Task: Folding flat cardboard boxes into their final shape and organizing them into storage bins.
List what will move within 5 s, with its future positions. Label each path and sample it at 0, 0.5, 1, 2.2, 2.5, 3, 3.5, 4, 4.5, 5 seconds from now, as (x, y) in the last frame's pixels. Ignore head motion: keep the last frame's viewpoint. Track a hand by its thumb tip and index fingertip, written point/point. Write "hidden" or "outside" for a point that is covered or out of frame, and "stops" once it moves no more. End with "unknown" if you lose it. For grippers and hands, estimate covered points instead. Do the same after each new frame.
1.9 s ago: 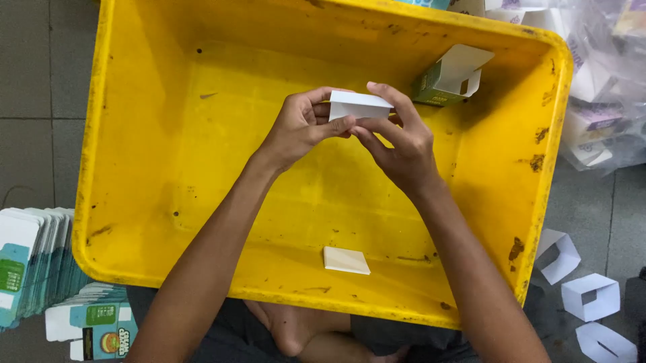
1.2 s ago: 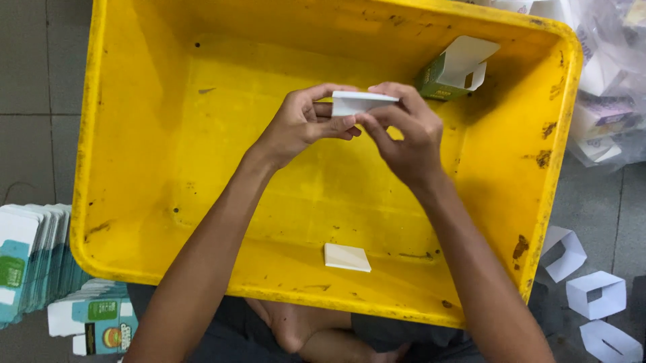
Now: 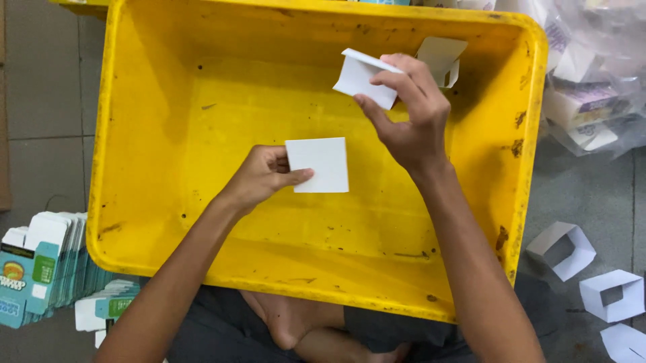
folded white paper insert: (367, 79) (376, 69) (475, 24) (336, 114) hidden hidden hidden hidden hidden hidden
flat white card: (318, 165) (309, 172) (299, 181) stops
teal printed carton: (441, 63) (441, 63) (435, 77) (328, 113) (337, 111) (343, 112) (351, 105) outside hidden hidden
left hand: (308, 178)/(311, 165) (306, 155)/(289, 119) (424, 108)/(408, 78) (327, 130)/(321, 101) (334, 131)/(326, 100) (333, 131)/(330, 102) (329, 124)/(329, 93) outside (112, 333)/(108, 325) (213, 360)/(209, 360)
right hand: (360, 95)/(377, 82) (369, 93)/(397, 54) (467, 53)/(507, 12) (345, 126)/(339, 97) (341, 121)/(343, 108) (347, 122)/(343, 121) (352, 125)/(342, 123) (334, 131)/(339, 129) (319, 154)/(319, 143) (302, 250)/(307, 240)

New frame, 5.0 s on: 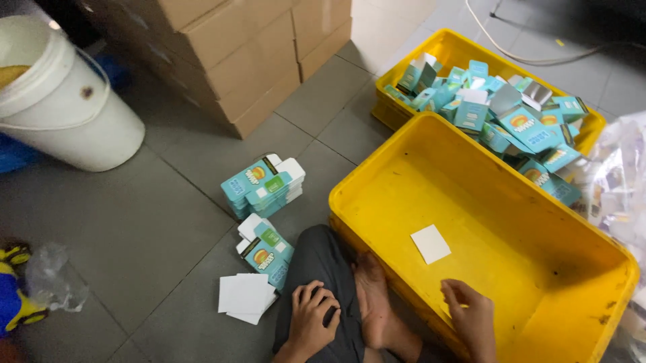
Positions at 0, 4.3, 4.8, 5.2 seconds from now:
right hand: (445, 290)/(446, 288) (450, 311)/(455, 307) (446, 312)/(450, 308) (444, 313)/(448, 309)

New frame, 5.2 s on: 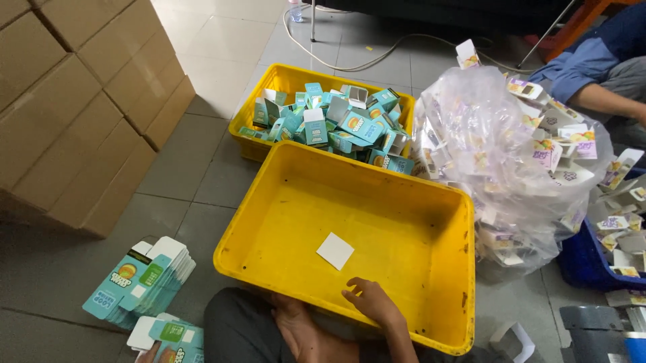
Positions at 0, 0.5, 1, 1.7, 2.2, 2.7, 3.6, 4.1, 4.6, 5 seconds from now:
stack of flat teal cartons: (170, 340) (171, 335) (158, 333) (339, 190) (353, 166) (346, 179) (349, 162) (348, 163) (349, 173) (353, 177)
right hand: (347, 295)/(352, 288) (345, 290)/(350, 284) (344, 289)/(349, 283) (343, 205)/(335, 192) (352, 192)/(347, 196) (358, 207)/(355, 207) (345, 210)/(340, 210) (363, 197)/(360, 184) (360, 198)/(360, 181) (365, 195)/(368, 191)

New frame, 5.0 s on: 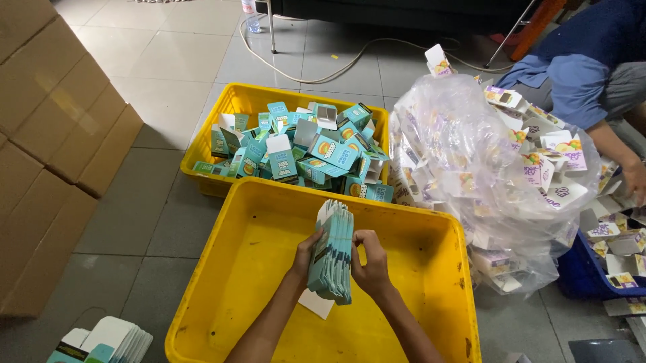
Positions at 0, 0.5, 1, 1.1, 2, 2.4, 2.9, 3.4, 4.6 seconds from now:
stack of flat teal cartons: (331, 253) (330, 251) (329, 246) (329, 245) (326, 239) (324, 240) (313, 235) (310, 232) (318, 229)
left hand: (320, 229)/(336, 231) (317, 227)/(333, 224) (315, 224)/(326, 219) (314, 223)/(326, 219) (317, 223)/(322, 218) (316, 223)/(319, 223) (306, 220)/(306, 218) (312, 217)/(301, 212) (315, 235)/(313, 234)
right hand: (347, 246)/(350, 241) (349, 247)/(351, 243) (348, 249)/(348, 248) (348, 254)/(348, 251) (349, 247)/(345, 232) (349, 244)/(347, 246) (345, 255)/(342, 256) (348, 252)/(345, 253) (330, 259)/(333, 256)

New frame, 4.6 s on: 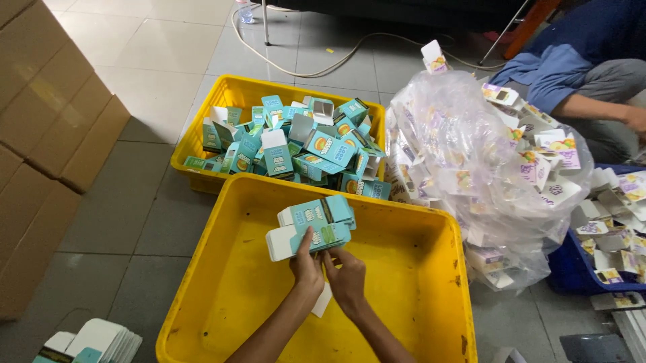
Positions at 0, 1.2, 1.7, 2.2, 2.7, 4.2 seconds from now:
stack of flat teal cartons: (313, 227) (319, 230) (328, 238) (331, 242) (332, 244) (274, 256)
left hand: (311, 233)/(308, 232) (310, 229)/(307, 225) (311, 229)/(318, 227) (316, 233)/(320, 228) (324, 237)/(328, 234) (272, 246)/(252, 236)
right hand: (325, 257)/(328, 255) (382, 249)/(383, 251) (495, 326)/(493, 329) (499, 350)/outside (340, 256)/(350, 239) (324, 276)/(331, 261)

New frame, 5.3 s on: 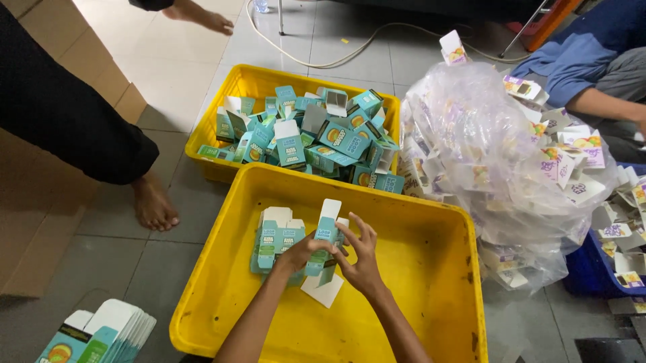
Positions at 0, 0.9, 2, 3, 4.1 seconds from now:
teal printed carton: (325, 240) (334, 223) (340, 218) (347, 246) (343, 254)
left hand: (347, 252)/(346, 231) (342, 229)/(330, 215) (351, 244)/(323, 220) (344, 245)/(342, 209) (341, 243)/(339, 213)
right hand: (333, 247)/(333, 224) (345, 232)/(360, 217) (353, 234)/(379, 205) (347, 239)/(356, 218) (356, 235)/(355, 222)

